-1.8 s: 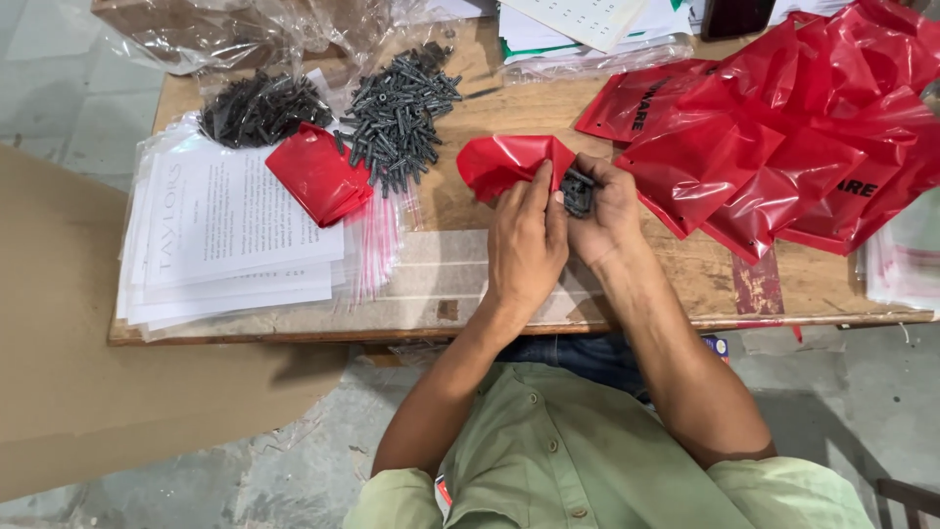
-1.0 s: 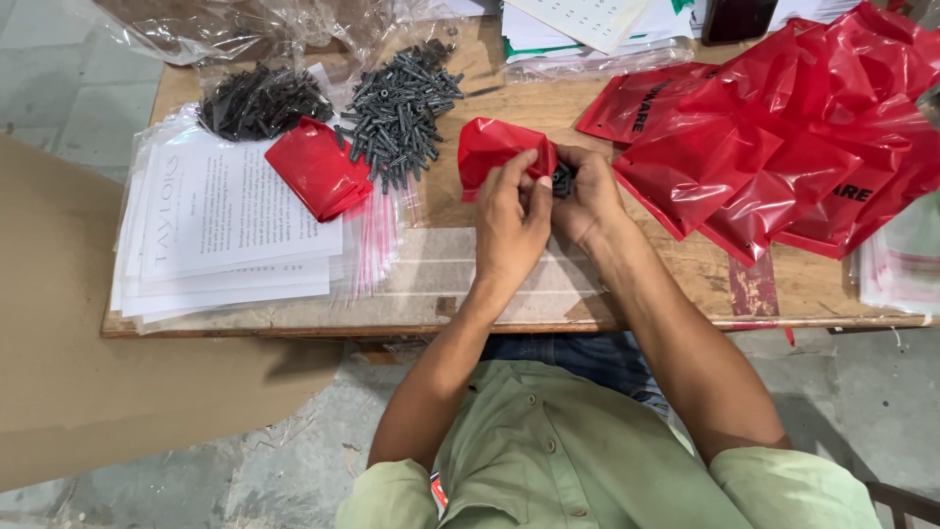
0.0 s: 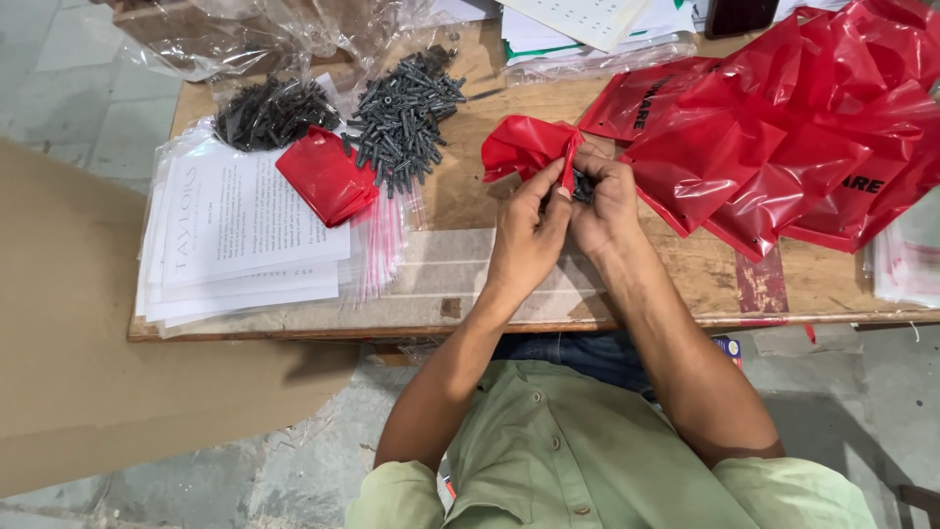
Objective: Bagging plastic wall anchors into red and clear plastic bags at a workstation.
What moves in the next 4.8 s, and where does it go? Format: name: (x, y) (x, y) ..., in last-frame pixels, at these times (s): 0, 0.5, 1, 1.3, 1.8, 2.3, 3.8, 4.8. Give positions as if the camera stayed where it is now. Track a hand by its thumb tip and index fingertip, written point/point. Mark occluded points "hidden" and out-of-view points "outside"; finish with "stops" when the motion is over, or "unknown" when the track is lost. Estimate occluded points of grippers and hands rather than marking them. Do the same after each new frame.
red plastic bag: (526, 147) (525, 168) (517, 175) (535, 184) (562, 171) (635, 171) (636, 180) (636, 180)
handful of grey wall anchors: (583, 185) (584, 189) (565, 170) (565, 173) hidden hidden hidden hidden
handful of grey wall anchors: hidden hidden hidden hidden hidden hidden (452, 228) (485, 234)
left hand: (564, 191)/(562, 158) (576, 212)/(565, 164) (549, 183)/(548, 159) (546, 181)/(549, 158) (549, 176)/(553, 151) (607, 219)/(556, 154) (457, 272)/(440, 248) (472, 261)/(456, 232)
right hand: (578, 158)/(576, 148) (584, 155)/(584, 151) (562, 126)/(552, 143) (562, 109)/(548, 147) (572, 146)/(580, 157) (645, 194)/(643, 170) (480, 247)/(452, 228) (532, 245)/(527, 196)

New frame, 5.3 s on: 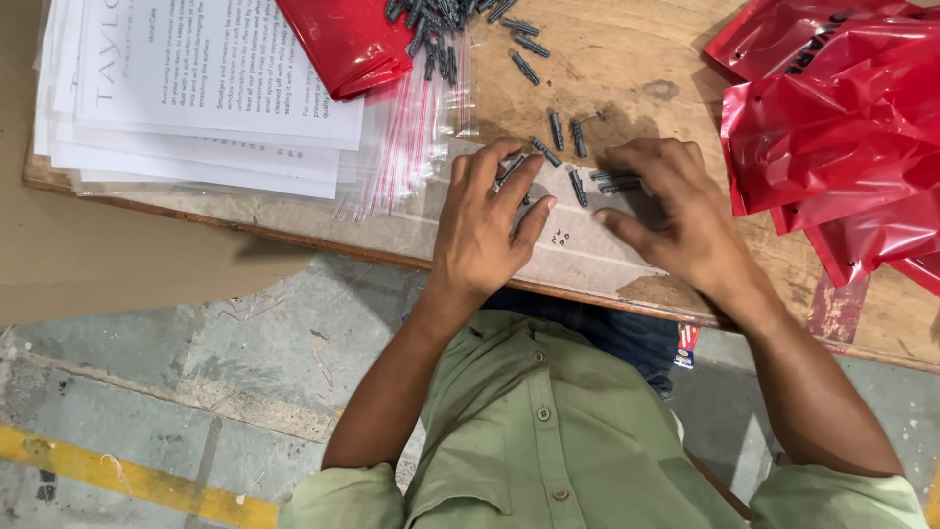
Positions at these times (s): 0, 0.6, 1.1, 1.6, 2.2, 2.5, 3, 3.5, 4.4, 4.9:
handful of grey wall anchors: (573, 168) (582, 183) (535, 177) (654, 220) (656, 214) (656, 214) (643, 215) (637, 215) (623, 220) (621, 221)
left hand: (548, 201)/(536, 158) (546, 201)/(531, 148) (533, 199)/(506, 135) (544, 201)/(526, 141) (543, 202)/(533, 145) (552, 213)/(543, 149) (602, 232)/(612, 164) (607, 248)/(620, 180) stops
right hand: (604, 219)/(610, 154) (641, 234)/(648, 203) (558, 169)/(539, 141) (681, 203)/(657, 186) (726, 191)/(694, 158) (725, 199)/(697, 163) (676, 253)/(694, 162) (665, 239)/(687, 160) (646, 243)/(670, 166) (647, 243)/(674, 165)

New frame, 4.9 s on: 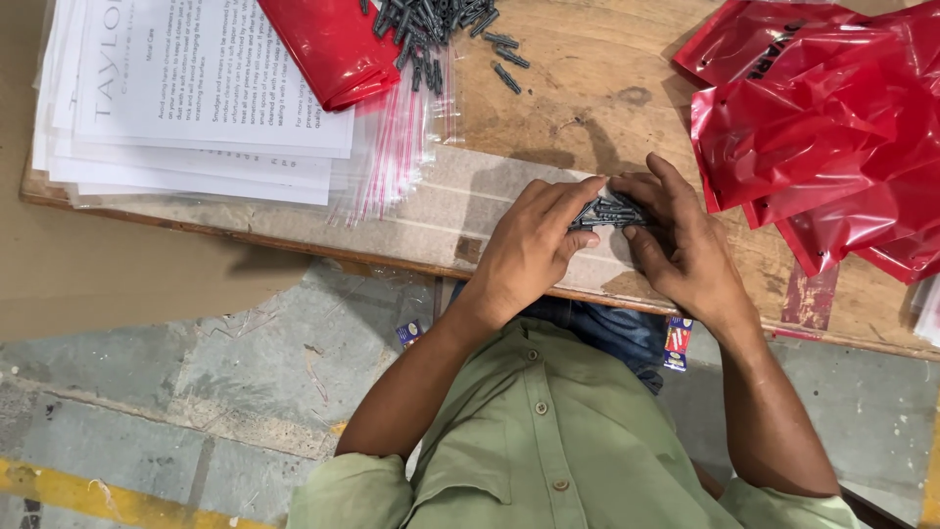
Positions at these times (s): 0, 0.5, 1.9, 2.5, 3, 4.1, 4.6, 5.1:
handful of grey wall anchors: (607, 212) (611, 208) (613, 212) (613, 212) (615, 214) (606, 211) (598, 218) (567, 202)
left hand: (591, 237)/(602, 176) (592, 230)/(599, 203) (580, 237)/(582, 186) (583, 237)/(585, 202) (582, 236)/(585, 188) (587, 229)/(599, 158) (584, 191)/(556, 121) (477, 207)/(453, 162)
right hand: (632, 233)/(654, 156) (628, 236)/(626, 188) (640, 247)/(643, 211) (643, 245)/(660, 183) (672, 243)/(681, 176) (602, 259)/(649, 152) (574, 252)/(629, 136) (565, 211)/(554, 185)

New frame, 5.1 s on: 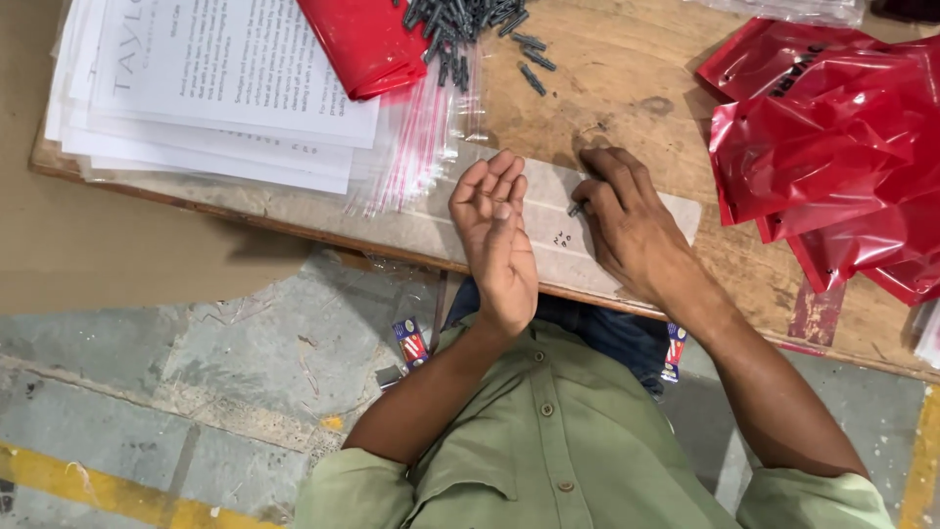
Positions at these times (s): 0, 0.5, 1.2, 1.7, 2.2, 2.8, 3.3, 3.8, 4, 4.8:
left hand: (505, 208)/(481, 161) (512, 210)/(489, 165) (514, 213)/(496, 167) (518, 212)/(500, 168) (516, 216)/(496, 169) (521, 220)/(501, 170) stops
right hand: (587, 218)/(579, 191) (615, 170)/(611, 142) (575, 206)/(574, 189) (564, 215)/(574, 188) (562, 99)/(565, 60) (550, 97)/(545, 82) (574, 138)/(558, 114) (478, 69)/(448, 47) (472, 71)/(448, 45) (610, 149)/(592, 130)

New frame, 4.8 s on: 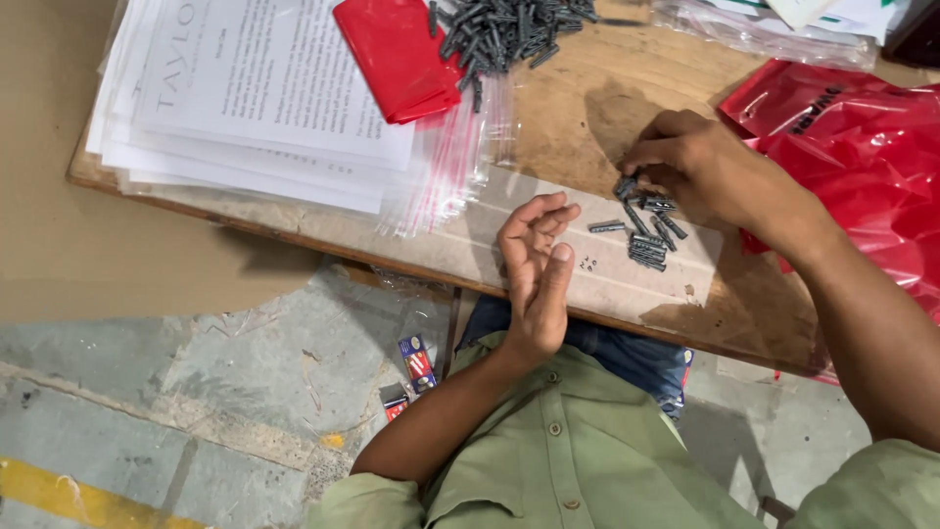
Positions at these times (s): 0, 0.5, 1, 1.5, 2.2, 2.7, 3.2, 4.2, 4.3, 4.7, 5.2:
handful of grey wall anchors: (646, 228) (640, 224) hidden hidden hidden (787, 213) (787, 211) (776, 215) (775, 214) (775, 210) (799, 204)
red plastic bag: (397, 56) (397, 56) (397, 56) (413, 53) (296, 51) (513, 128) (635, 162) (607, 210) (588, 223) (551, 232) (605, 183)
left hand: (565, 251)/(546, 200) (554, 243)/(530, 196) (537, 209)/(509, 169) (418, 98)/(407, 88) (243, 62)/(265, 22) (560, 122)/(541, 50) (666, 169)/(673, 157) (677, 186)/(662, 178) (663, 197)/(649, 189) (607, 202)/(624, 199) (624, 204)/(680, 174)
right hand: (643, 184)/(626, 165) (616, 260)/(613, 220) (632, 255)/(641, 237) (642, 247)/(655, 233) (701, 171)/(697, 170) (796, 161)/(779, 174) (793, 168)/(767, 169) (795, 163)/(763, 167) (795, 164)/(763, 168) (792, 161)/(760, 165) (813, 149)/(793, 156)

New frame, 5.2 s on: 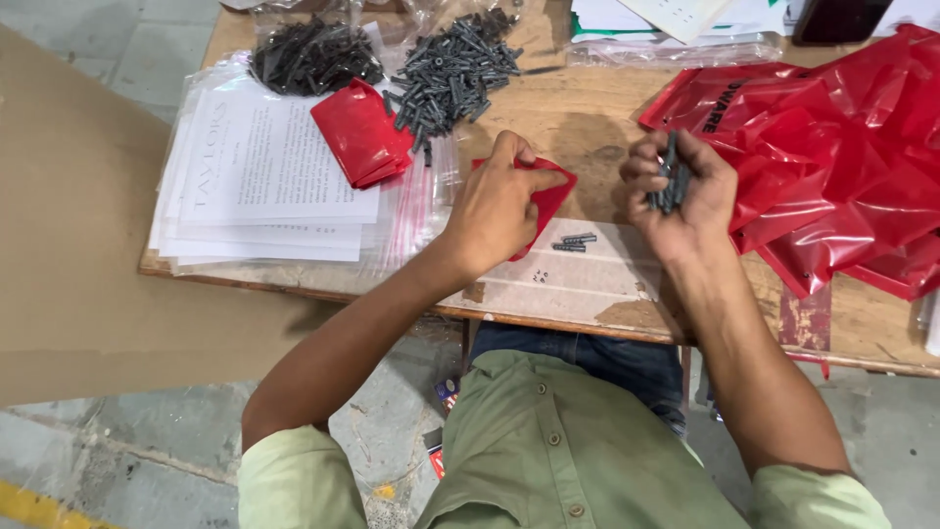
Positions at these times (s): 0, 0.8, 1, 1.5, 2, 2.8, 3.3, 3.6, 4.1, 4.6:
handful of grey wall anchors: (670, 179) (570, 145) (555, 154) (543, 191) (543, 191) (554, 191) hidden hidden hidden hidden
red plastic bag: (538, 203) (532, 222) (532, 224) (541, 205) (539, 204) (547, 215) (558, 174) (611, 126) (724, 130) (744, 133)
pile of red plastic bags: (820, 159) (820, 159) (820, 159) (820, 159) (820, 159) (820, 159) (820, 159) (820, 159) (863, 161) (853, 164)
left hand: (524, 210)/(561, 177) (544, 203)/(539, 148) (544, 204)/(537, 153) (546, 204)/(544, 143) (546, 208)/(546, 141) (560, 209)/(559, 141) (561, 188)/(565, 117) (605, 149)/(606, 81) (724, 196)/(698, 126) (708, 188)/(703, 115)
right hand: (683, 133)/(662, 142) (592, 89)/(566, 104) (578, 114)/(561, 106) (618, 117)/(594, 114) (593, 245)/(607, 235) (587, 193)/(555, 168) (562, 236)/(560, 173) (646, 160)/(640, 146) (760, 97)/(811, 48) (636, 238)/(665, 181)

